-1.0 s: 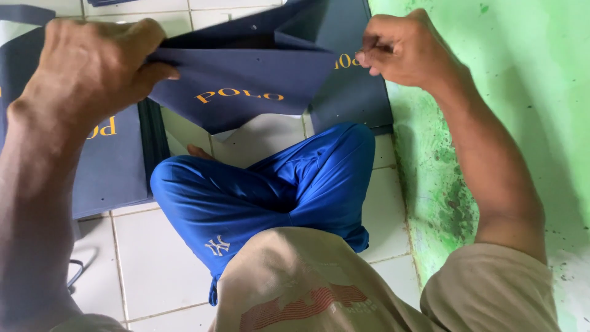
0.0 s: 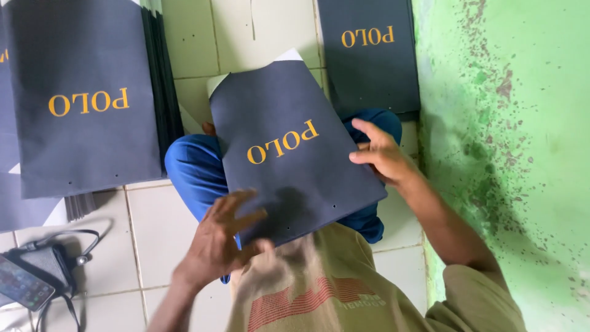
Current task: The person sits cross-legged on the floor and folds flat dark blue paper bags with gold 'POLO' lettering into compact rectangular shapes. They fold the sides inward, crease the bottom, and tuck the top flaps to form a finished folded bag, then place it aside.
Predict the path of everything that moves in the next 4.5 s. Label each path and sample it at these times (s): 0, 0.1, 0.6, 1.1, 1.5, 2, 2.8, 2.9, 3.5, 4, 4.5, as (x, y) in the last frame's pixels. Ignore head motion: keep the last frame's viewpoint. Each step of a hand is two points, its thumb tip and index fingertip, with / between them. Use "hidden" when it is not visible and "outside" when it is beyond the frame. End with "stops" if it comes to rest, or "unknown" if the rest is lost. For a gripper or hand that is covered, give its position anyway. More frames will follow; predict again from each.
dark blue POLO paper bag: (288, 152) (284, 153) (270, 104) (255, 85) (177, 81) (69, 96) (52, 88) (55, 89) (124, 58) stops
left hand: (270, 239)/(259, 207) (256, 223)/(231, 199) (244, 188)/(245, 190) (232, 179)/(235, 180) (167, 163)/(161, 157) (48, 180)/(42, 172) (34, 179)/(39, 171) (36, 179)/(39, 171) (88, 133)/(76, 128) (323, 106)/(318, 98) (331, 105)/(318, 100)
right hand: (351, 156)/(354, 122) (346, 167)/(345, 141) (336, 158)/(339, 143) (333, 144)/(339, 131) (274, 111)/(277, 96) (168, 111)/(181, 93) (146, 117)/(159, 89) (146, 118)/(160, 92) (285, 108)/(284, 100) (378, 101)/(385, 97) (388, 107)/(400, 107)

